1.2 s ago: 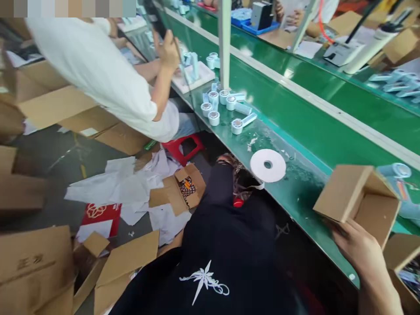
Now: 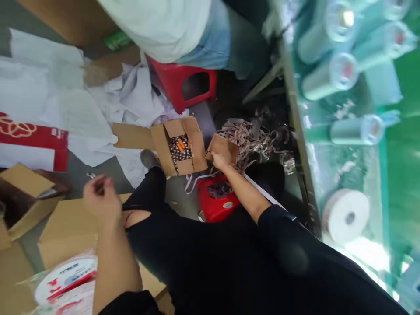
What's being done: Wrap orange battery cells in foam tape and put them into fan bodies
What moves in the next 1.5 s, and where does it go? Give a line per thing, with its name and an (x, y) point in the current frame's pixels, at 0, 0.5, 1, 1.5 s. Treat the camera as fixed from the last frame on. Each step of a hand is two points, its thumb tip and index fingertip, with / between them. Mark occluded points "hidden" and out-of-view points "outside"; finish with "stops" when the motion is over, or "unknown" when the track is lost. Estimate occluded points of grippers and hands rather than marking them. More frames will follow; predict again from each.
small empty cardboard box: (223, 151) (211, 140) stops
left hand: (118, 178)/(116, 170) (185, 162)/(185, 160) unknown
right hand: (210, 161)/(213, 157) (197, 146)/(197, 141) (192, 137)/(192, 139) (189, 129)/(189, 127)

